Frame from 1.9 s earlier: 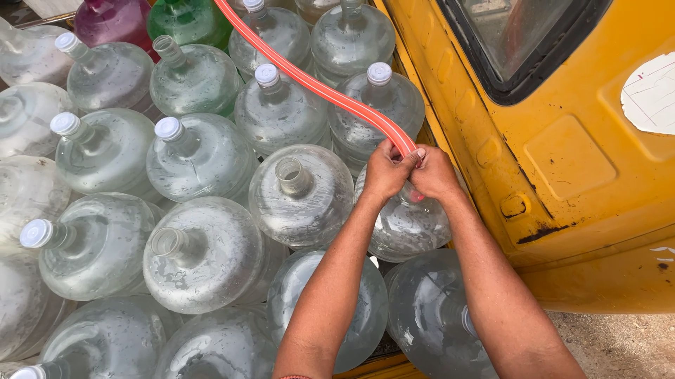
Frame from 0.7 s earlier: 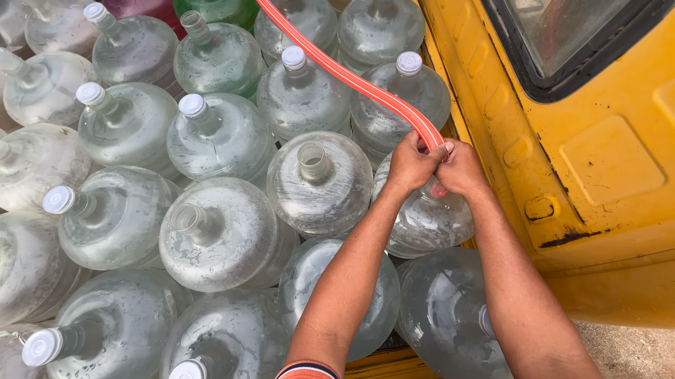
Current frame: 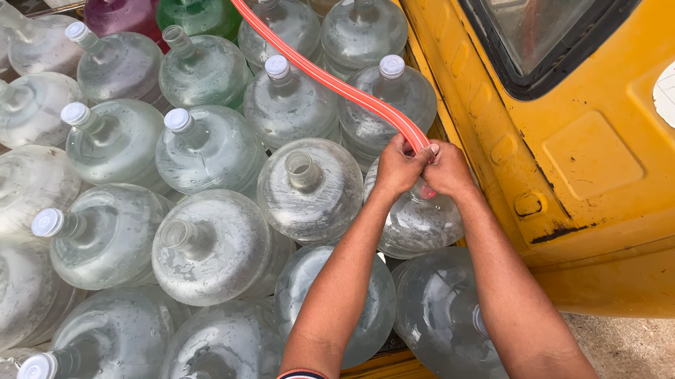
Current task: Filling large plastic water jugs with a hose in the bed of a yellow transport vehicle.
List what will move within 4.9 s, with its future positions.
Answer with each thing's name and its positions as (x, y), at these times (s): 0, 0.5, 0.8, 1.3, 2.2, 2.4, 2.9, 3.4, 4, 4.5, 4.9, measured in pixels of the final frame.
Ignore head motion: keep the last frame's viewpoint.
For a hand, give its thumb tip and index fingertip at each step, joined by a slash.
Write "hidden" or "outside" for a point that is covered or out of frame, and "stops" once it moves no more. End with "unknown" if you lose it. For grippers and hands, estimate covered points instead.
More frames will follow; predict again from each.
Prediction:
left hand: (435, 147)/(423, 141) (437, 148)/(424, 141) (436, 147)/(424, 141) (436, 147)/(423, 142) (423, 146)/(424, 153) (425, 145)/(428, 157) (418, 136)/(431, 152) (420, 148)/(434, 150) stops
right hand: (417, 159)/(410, 150) (419, 159)/(412, 151) (419, 159)/(413, 152) (418, 159)/(413, 152) (427, 155)/(414, 159) stops

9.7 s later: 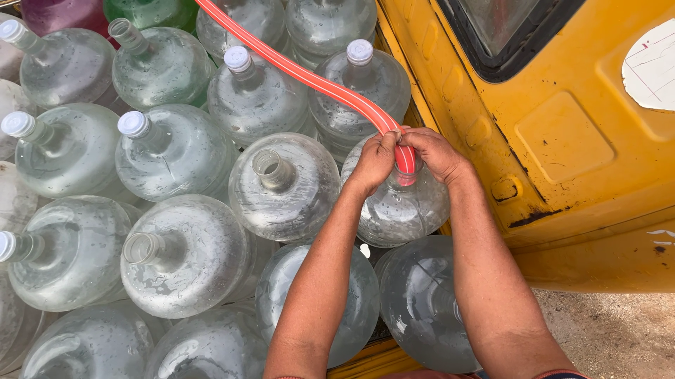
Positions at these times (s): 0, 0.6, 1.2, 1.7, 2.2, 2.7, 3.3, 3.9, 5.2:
red hose with white stripes: (302, 75) (304, 74) (303, 73) (304, 73) (304, 72) (302, 68) (330, 69) (296, 75) (330, 88)
left hand: (393, 131)/(408, 131) (394, 131)/(409, 131) (394, 130)/(408, 130) (394, 130)/(408, 130) (395, 130)/(411, 131) (376, 134)/(390, 135) (384, 126)/(395, 133) (393, 134)/(406, 137) (396, 130)/(411, 132)
right hand: (402, 138)/(389, 139) (403, 138)/(390, 139) (402, 137)/(389, 138) (403, 137)/(390, 139) (403, 137)/(391, 138) (386, 139)/(373, 141) (391, 133)/(377, 134) (402, 141)/(390, 142) (405, 136)/(393, 138)

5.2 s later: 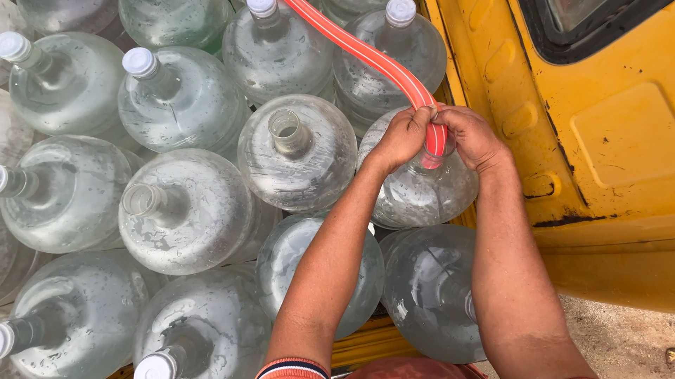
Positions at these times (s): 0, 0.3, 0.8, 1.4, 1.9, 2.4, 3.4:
red hose with white stripes: (364, 52) (372, 56) (372, 61) (382, 59) (382, 59) (382, 59) (352, 27)
left hand: (427, 105)/(441, 110) (425, 108)/(438, 112) (424, 109)/(435, 116) (299, 252)/(313, 237) (327, 255)/(320, 244) (326, 255)/(327, 238) (431, 96)/(438, 111)
right hand: (437, 113)/(422, 114) (435, 115)/(422, 116) (432, 117)/(419, 120) (379, 147)/(374, 142) (320, 224)/(331, 198) (336, 205)/(336, 183) (436, 111)/(426, 115)

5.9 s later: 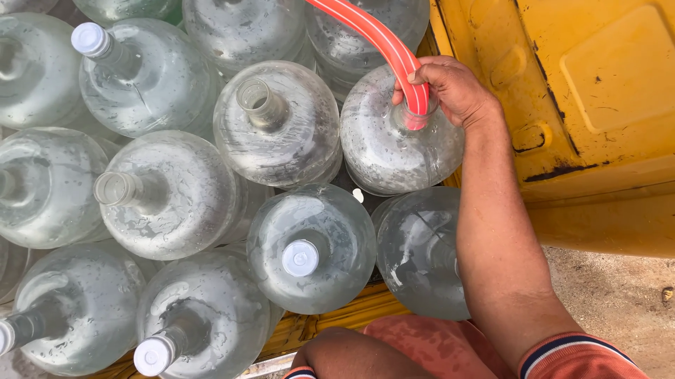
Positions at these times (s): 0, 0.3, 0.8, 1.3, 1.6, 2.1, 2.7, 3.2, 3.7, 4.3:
red hose with white stripes: (374, 32) (364, 8) outside outside outside outside outside stops
right hand: (417, 76)/(401, 83) (424, 72)/(408, 77) (418, 81)/(400, 83) (420, 83)/(403, 85) (420, 77)/(404, 78) (423, 77)/(404, 85) (423, 67)/(405, 81) stops

